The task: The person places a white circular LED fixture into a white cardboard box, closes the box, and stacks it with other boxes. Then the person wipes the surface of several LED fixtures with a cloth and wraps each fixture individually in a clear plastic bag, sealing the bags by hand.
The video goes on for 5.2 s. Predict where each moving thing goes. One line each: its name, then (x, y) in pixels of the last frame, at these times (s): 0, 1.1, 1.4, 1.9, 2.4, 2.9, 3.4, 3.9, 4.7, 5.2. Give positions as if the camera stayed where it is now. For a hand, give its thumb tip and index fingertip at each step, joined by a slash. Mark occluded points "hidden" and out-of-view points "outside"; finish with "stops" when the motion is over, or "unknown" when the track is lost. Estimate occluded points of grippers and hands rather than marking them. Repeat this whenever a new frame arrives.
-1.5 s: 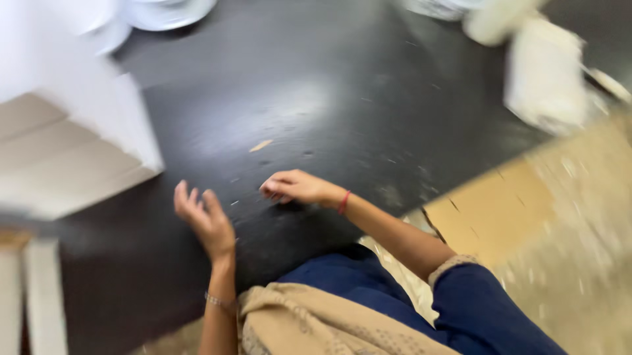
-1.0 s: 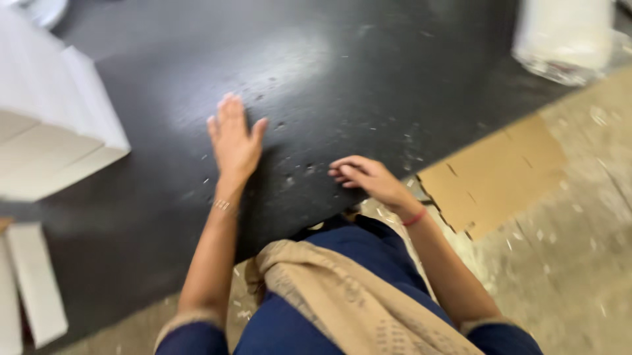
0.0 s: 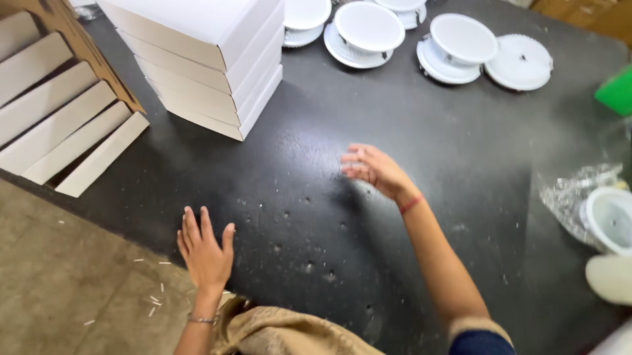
white round LED fixture: (368, 27) (384, 65) (400, 132) (404, 231) (400, 229) (402, 231) (457, 251) (524, 352) (501, 312) (501, 312)
white round LED fixture: (361, 45) (371, 82) (385, 149) (379, 239) (373, 233) (377, 237) (402, 229) (497, 218) (489, 212) (489, 212)
white round LED fixture: (357, 54) (365, 93) (378, 158) (367, 248) (360, 241) (365, 248) (387, 235) (387, 235) (387, 235) (395, 238)
left hand: (234, 227)/(205, 208) (227, 226)/(205, 209) (267, 214)/(250, 197) (343, 215)/(348, 209) (337, 211)/(341, 204) (331, 216)/(335, 211) (361, 215)/(364, 204) (479, 236)/(491, 236) (317, 207)/(322, 197) (345, 224)/(346, 206)
right hand: (362, 153)/(351, 149) (391, 95)/(399, 89) (414, 165)/(417, 157) (418, 273)/(418, 262) (434, 265)/(429, 259) (442, 258)/(431, 257) (482, 284)/(475, 280) outside outside outside/(496, 353)

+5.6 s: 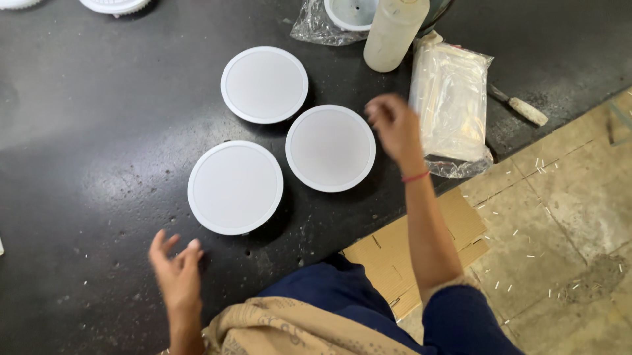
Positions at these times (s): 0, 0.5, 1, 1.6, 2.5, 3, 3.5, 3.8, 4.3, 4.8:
white round LED fixture: (235, 187) (235, 187) (235, 187) (235, 187) (252, 175) (247, 177) (251, 181) (247, 184) (200, 164) (190, 164)
off-white wiping cloth: (430, 39) (432, 41) (467, 30) (265, 179) (250, 180) (205, 162) (229, 215) (260, 146) (293, 200) (371, 149)
left hand: (195, 244)/(162, 234) (182, 240)/(156, 229) (186, 222)/(165, 209) (240, 182)/(252, 171) (224, 200)/(209, 178) (201, 198)/(205, 178) (200, 197)/(210, 181) (209, 200)/(206, 182) (168, 186)/(142, 170) (308, 164)/(298, 140)
right hand: (376, 108)/(373, 108) (417, 42)/(437, 47) (485, 32)/(482, 32) (285, 188)/(274, 176) (250, 202)/(240, 179) (212, 180)/(199, 167) (239, 230)/(224, 219) (260, 162)/(252, 149) (307, 216)/(293, 202) (368, 168)/(367, 145)

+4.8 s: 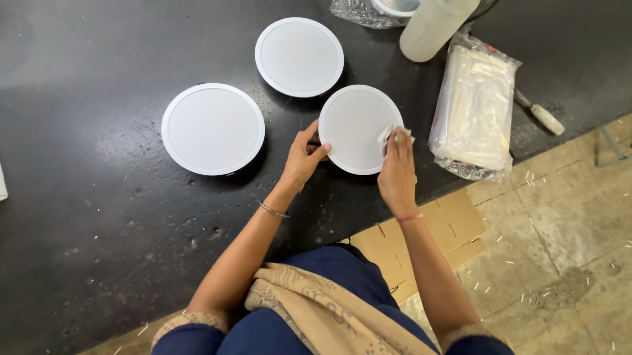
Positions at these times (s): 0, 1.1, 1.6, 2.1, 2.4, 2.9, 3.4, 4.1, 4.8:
white round LED fixture: (299, 57) (299, 57) (302, 58) (303, 57) (303, 52) (306, 40) stops
white round LED fixture: (213, 129) (213, 129) (213, 129) (213, 129) (213, 129) (202, 136) (264, 109) (273, 108) (273, 108)
off-white wiping cloth: (393, 138) (336, 149) (332, 39) (305, 77) (281, 119) (411, 79) stops
clear plastic bag: hidden hidden hidden hidden hidden hidden hidden (474, 136) (299, 224)
left hand: (330, 145)/(322, 120) (300, 115)/(282, 101) (277, 85)/(258, 61) (269, 78)/(260, 70) (270, 68)/(264, 60) (159, 139)/(157, 132) (228, 134)/(212, 112) (315, 169)/(307, 142) (290, 221)/(281, 191)
right hand: (390, 156)/(392, 132) (359, 156)/(339, 139) (338, 50)/(326, 25) (325, 83)/(300, 63) (300, 115)/(276, 104) (426, 89)/(430, 62) (450, 178)/(445, 165) (463, 154)/(470, 150) (331, 231)/(332, 202)

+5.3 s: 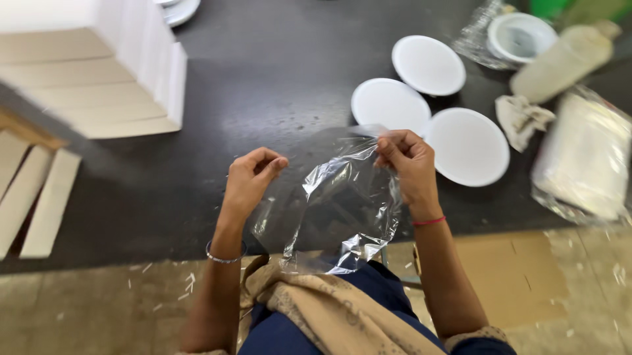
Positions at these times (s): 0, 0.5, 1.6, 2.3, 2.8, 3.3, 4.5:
white round LED fixture: (390, 110) (390, 110) (390, 110) (390, 110) (390, 110) (391, 109) (331, 171)
clear plastic bag: (331, 202) (273, 176) (296, 164) (289, 110) (259, 141) (253, 141) (247, 171)
left hand: (286, 160)/(283, 162) (264, 101)/(259, 97) (229, 106)/(242, 112) (283, 172)/(291, 170) (297, 180)/(285, 142) (280, 147)/(276, 134) (305, 169)/(301, 147)
right hand: (383, 141)/(380, 140) (301, 116)/(302, 112) (337, 77)/(336, 99) (332, 96)/(298, 81) (303, 130)/(277, 138) (397, 148)/(397, 118) (371, 161)/(361, 164)

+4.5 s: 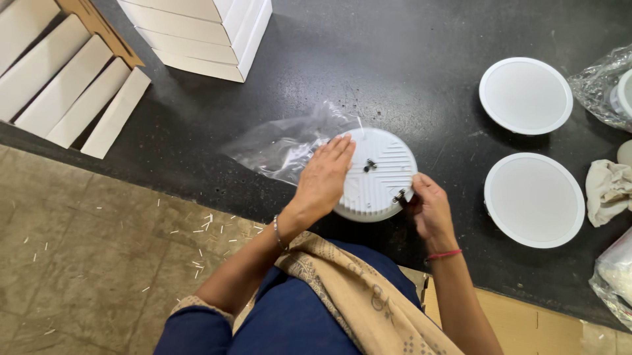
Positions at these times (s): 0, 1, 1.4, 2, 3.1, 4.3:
white round LED fixture: (372, 174) (353, 172) (356, 149) (344, 148) (347, 151) (365, 213)
clear plastic bag: (291, 146) (327, 147) (351, 139) (342, 148) (363, 142) (368, 209)
left hand: (348, 163)/(352, 140) (371, 168)/(375, 146) (382, 189)/(390, 166) (388, 190)/(400, 170) (325, 144)/(324, 128) (372, 173)/(372, 162)
right hand: (417, 177)/(406, 176) (403, 176)/(390, 171) (398, 165)/(390, 160) (387, 160)/(377, 151) (490, 132)/(472, 119) (374, 181)/(376, 179)

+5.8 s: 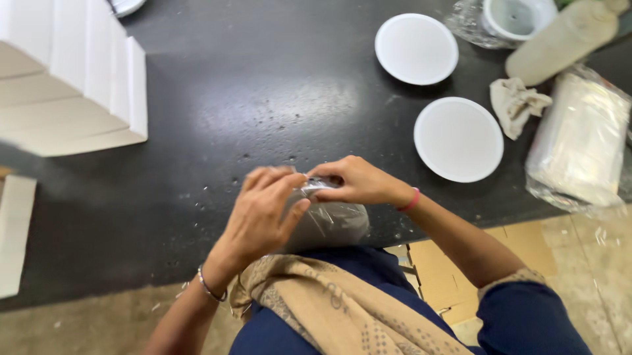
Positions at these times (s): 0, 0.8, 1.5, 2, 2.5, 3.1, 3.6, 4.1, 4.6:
white round LED fixture: (324, 215) (323, 72) stops
clear plastic bag: (324, 210) (325, 71) stops
clear plastic bag: hidden hidden hidden hidden (572, 158) (573, 161) (568, 161) (581, 165) (605, 206)
left hand: (306, 202)/(302, 177) (324, 210)/(312, 164) (491, 273)/(507, 228) (527, 243)/(548, 218) (520, 203)/(544, 187) (519, 215)/(546, 193) (522, 216)/(553, 202) (550, 221)/(559, 193) (567, 203)/(581, 173)
right hand: (317, 199)/(311, 182) (395, 154)/(386, 150) (559, 180)/(569, 167) (559, 188)/(560, 178) (546, 195)/(556, 187) (548, 207)/(557, 208) (540, 211)/(546, 212) (577, 219)/(576, 222) (617, 280)/(617, 277)

